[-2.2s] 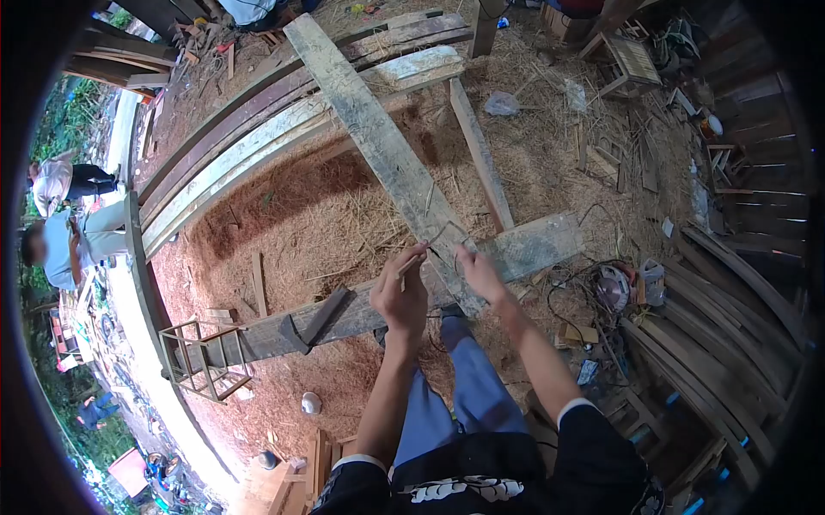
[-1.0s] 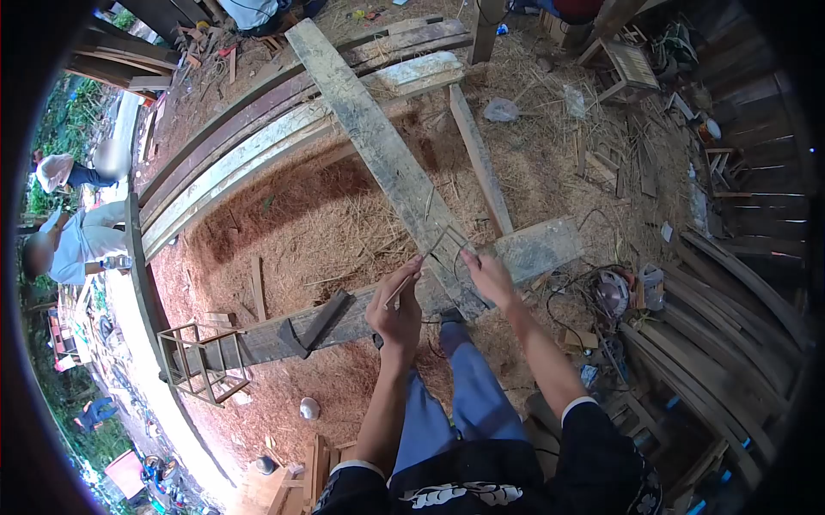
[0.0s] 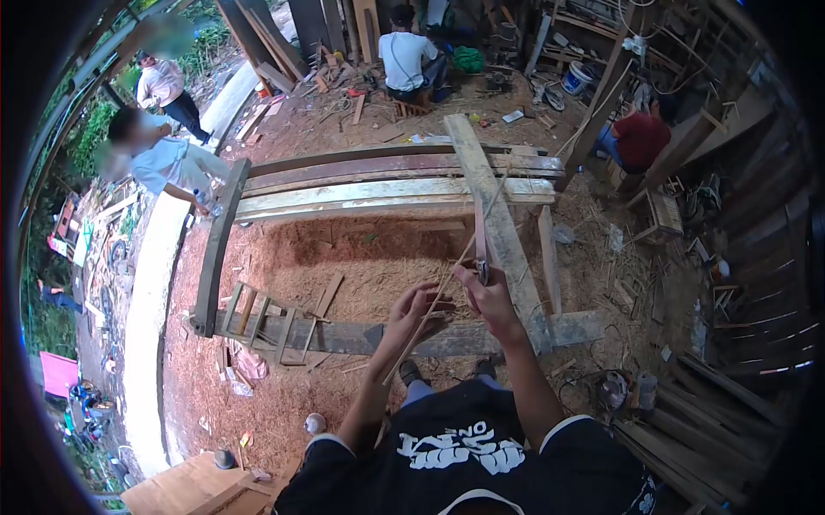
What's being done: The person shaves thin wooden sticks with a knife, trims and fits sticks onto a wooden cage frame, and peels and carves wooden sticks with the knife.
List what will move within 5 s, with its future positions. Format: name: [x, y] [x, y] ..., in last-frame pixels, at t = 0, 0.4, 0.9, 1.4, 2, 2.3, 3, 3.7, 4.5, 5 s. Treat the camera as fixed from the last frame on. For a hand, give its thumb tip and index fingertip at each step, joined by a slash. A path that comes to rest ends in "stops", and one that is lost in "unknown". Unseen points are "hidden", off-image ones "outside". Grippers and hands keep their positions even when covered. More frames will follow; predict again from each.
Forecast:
knife with dark handle: [481, 242] [402, 274] [323, 322] [360, 320] [392, 293] [477, 263] [509, 236] [535, 202] [494, 218] [502, 222]
long thin wooden stick: [446, 279] [370, 285] [335, 299] [349, 309] [391, 282] [431, 287] [494, 265] [454, 253] [477, 233] [493, 227]
left hand: [422, 291]/[436, 285] [360, 318]/[374, 308] [328, 331]/[336, 330] [334, 336]/[347, 328] [377, 314]/[387, 304] [419, 311]/[426, 302] [479, 291]/[482, 284] [443, 270]/[452, 275] [463, 258]/[468, 252] [460, 272]/[463, 269]
right hand: [458, 268]/[456, 272] [390, 293]/[391, 298] [330, 331]/[342, 321] [368, 325]/[379, 319] [402, 301]/[409, 293] [483, 273]/[492, 270] [521, 245]/[531, 237] [535, 213]/[539, 220] [480, 220]/[482, 228] [493, 222]/[488, 225]

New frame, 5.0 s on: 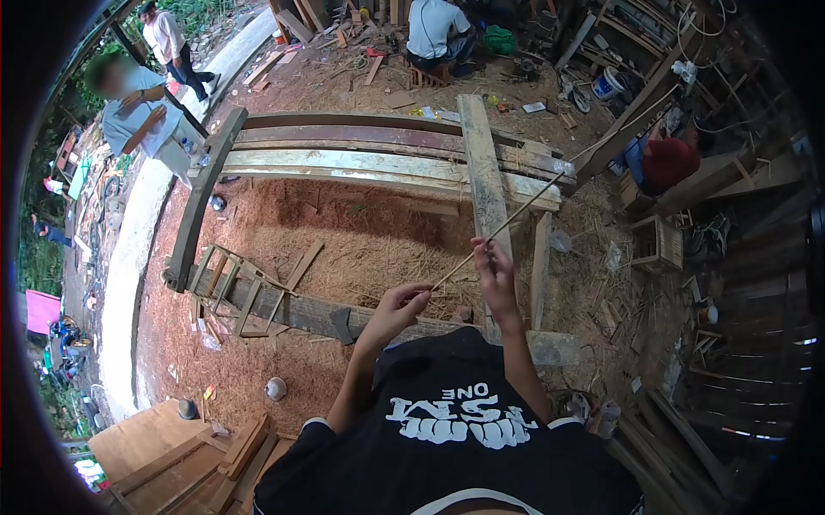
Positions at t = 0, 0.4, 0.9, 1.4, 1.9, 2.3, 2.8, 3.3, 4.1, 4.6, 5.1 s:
knife with dark handle: [489, 247] [426, 269] [413, 280] [424, 285] [460, 248] [454, 238] [457, 245] [462, 244] [428, 254] [423, 276] [565, 238]
long thin wooden stick: [477, 250] [455, 252] [446, 251] [443, 265] [432, 229] [463, 253] [425, 219] [431, 217] [436, 245] [435, 265] [429, 331]
left hand: [428, 295]/[433, 289] [428, 285]/[436, 280] [420, 292]/[427, 272] [424, 295]/[431, 278] [400, 284]/[412, 272] [425, 296]/[436, 286] [412, 255]/[428, 251] [446, 238]/[448, 234] [425, 260]/[433, 258] [424, 279]/[431, 283] [420, 334]/[425, 338]
right hand: [478, 247]/[471, 246] [438, 281]/[448, 275] [424, 294]/[436, 280] [440, 292]/[455, 280] [466, 264]/[478, 260] [470, 251]/[477, 232] [457, 267]/[471, 271] [454, 255]/[457, 251] [445, 271]/[447, 262] [441, 287]/[447, 277] [559, 257]/[557, 262]

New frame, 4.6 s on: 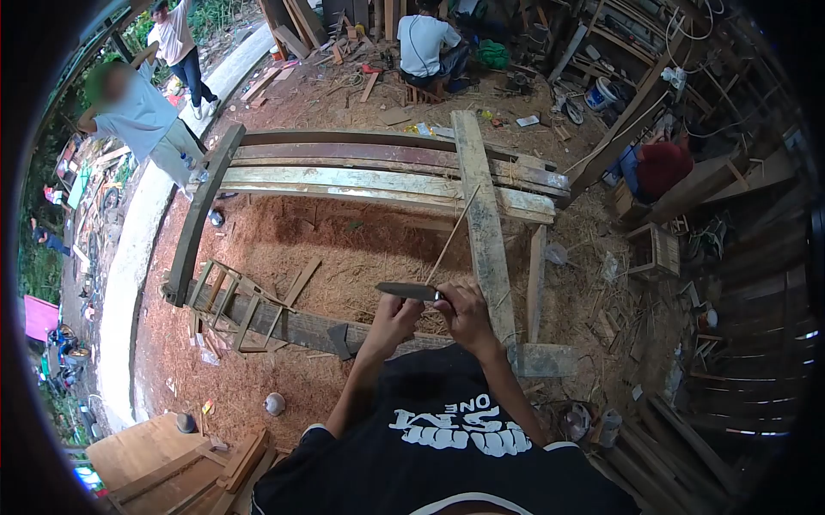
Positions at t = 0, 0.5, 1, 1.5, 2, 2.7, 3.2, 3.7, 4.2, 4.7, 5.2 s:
knife with dark handle: [416, 291] [556, 250] [444, 266] [473, 245] [416, 280] [499, 246] [414, 280] [478, 242] [503, 233] [441, 275] [401, 282]
long thin wooden stick: [428, 281] [423, 345] [433, 274] [435, 304] [430, 277] [401, 281] [432, 279] [415, 305] [394, 301] [401, 285] [409, 284]
left hand: [418, 294]/[425, 298] [414, 348]/[420, 351] [425, 282]/[432, 286] [432, 310]/[437, 315] [422, 289]/[425, 299] [397, 285]/[403, 298] [424, 291]/[426, 301] [411, 308]/[411, 323] [389, 309]/[394, 321] [396, 293]/[408, 294] [404, 291]/[412, 295]
right hand: [434, 302]/[440, 292] [551, 270]/[549, 274] [460, 283]/[465, 275] [488, 264]/[492, 263] [434, 294]/[441, 288] [512, 265]/[517, 263] [432, 294]/[441, 284] [479, 261]/[490, 263] [501, 255]/[507, 258] [450, 291]/[453, 283] [420, 296]/[424, 285]

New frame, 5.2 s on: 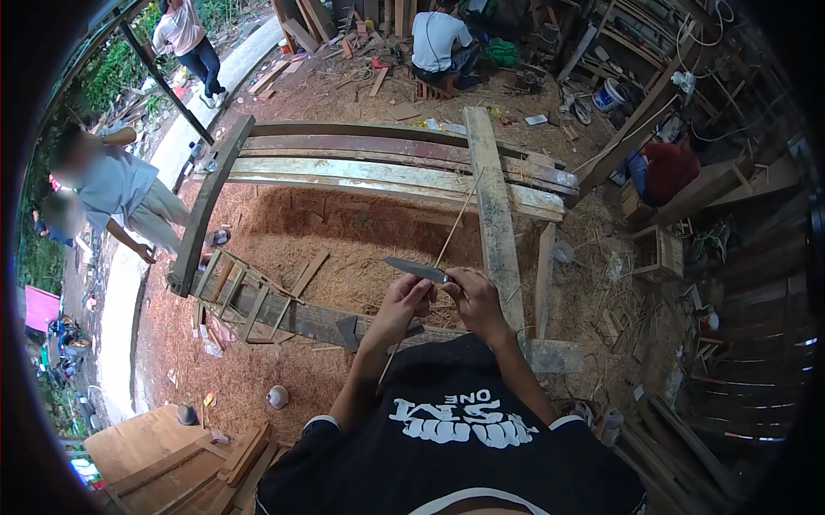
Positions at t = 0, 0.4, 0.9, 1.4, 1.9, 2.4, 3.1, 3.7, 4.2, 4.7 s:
knife with dark handle: [424, 270] [429, 280] [428, 274] [534, 217] [453, 257] [430, 279] [468, 271] [426, 282] [483, 260] [464, 260]
long thin wooden stick: [432, 273] [436, 279] [437, 273] [440, 297] [436, 264] [444, 269] [413, 260] [439, 274] [425, 293] [423, 282]
left hand: [427, 280]/[435, 284] [432, 281]/[439, 277] [430, 283]/[435, 284] [425, 308]/[428, 305] [428, 270]/[435, 272] [434, 286]/[433, 293] [408, 270]/[418, 273] [428, 294]/[432, 287] [415, 302]/[416, 303] [424, 284]/[433, 288]
right hand: [443, 285]/[447, 274] [445, 292]/[452, 280] [447, 287]/[452, 278] [535, 236]/[532, 239] [469, 273]/[469, 266] [447, 292]/[454, 280] [480, 287]/[484, 277] [441, 294]/[451, 285] [498, 274]/[504, 270] [477, 278]/[477, 279]

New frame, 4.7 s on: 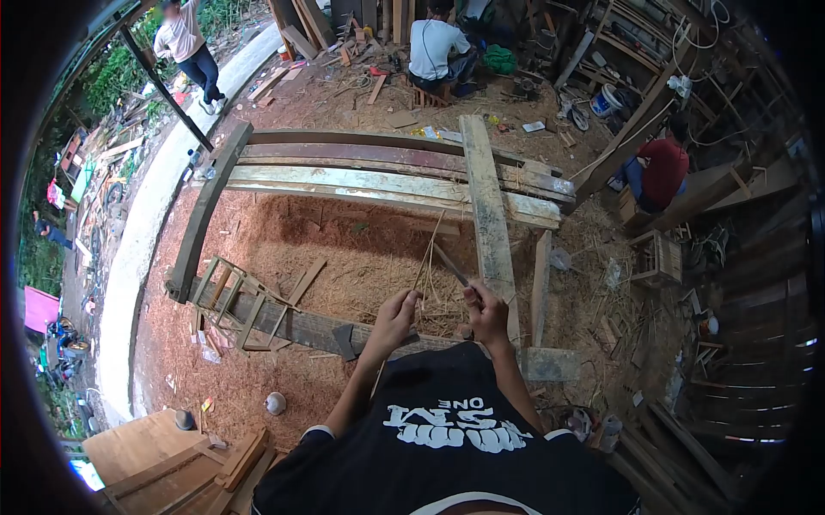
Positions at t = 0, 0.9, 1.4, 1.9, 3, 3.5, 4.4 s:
knife with dark handle: [455, 270] [481, 250] [431, 277] [420, 293] [543, 222] [444, 264] [498, 240]
long thin wooden stick: [414, 292] [401, 298] [414, 292] [426, 286] [405, 297] [424, 263] [431, 283]
left hand: [415, 295]/[424, 298] [396, 307]/[407, 314] [408, 297]/[415, 301] [420, 295]/[427, 297] [398, 310]/[401, 321] [418, 273]/[430, 274] [429, 286]/[435, 292]
right hand: [467, 289]/[469, 289] [491, 271]/[497, 271] [443, 294]/[446, 294] [435, 305]/[440, 295] [548, 241]/[553, 241] [458, 278]/[465, 273] [500, 254]/[503, 256]

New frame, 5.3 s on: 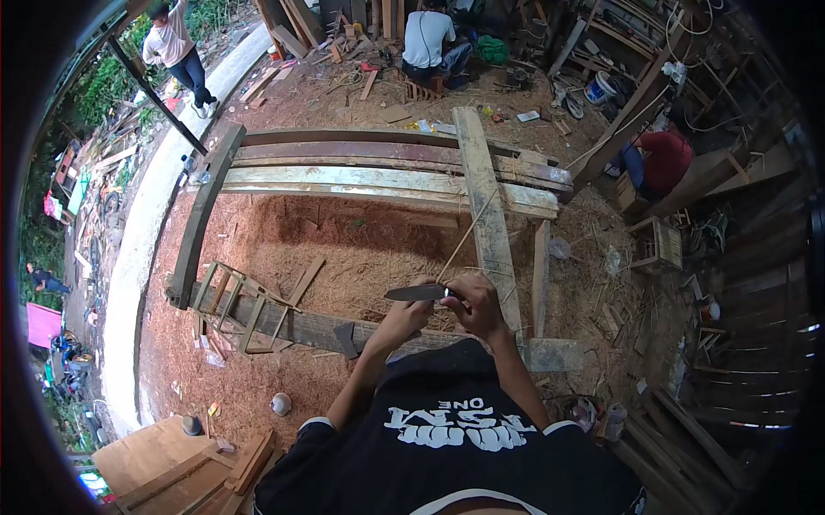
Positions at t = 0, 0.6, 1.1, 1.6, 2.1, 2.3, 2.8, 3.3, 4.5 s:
knife with dark handle: [425, 292] [486, 247] [432, 279] [431, 283] [476, 249] [444, 269] [425, 278] [422, 289] [417, 283]
long thin wooden stick: [436, 282] [415, 271] [441, 274] [435, 278] stops
left hand: [431, 296]/[439, 288] [411, 275]/[419, 280] [435, 284]/[442, 285] [429, 293]/[433, 288] [420, 284]/[423, 294] [431, 278]/[437, 282] [430, 286]/[436, 290] [427, 297]/[434, 288] [423, 287]/[424, 298]
right hand: [439, 301]/[448, 290] [497, 264]/[502, 261] [444, 292]/[453, 283] [446, 291]/[458, 282] [487, 267]/[493, 264] [458, 283]/[466, 277] [439, 293]/[451, 285] [436, 301]/[449, 289] [433, 295]/[444, 284]

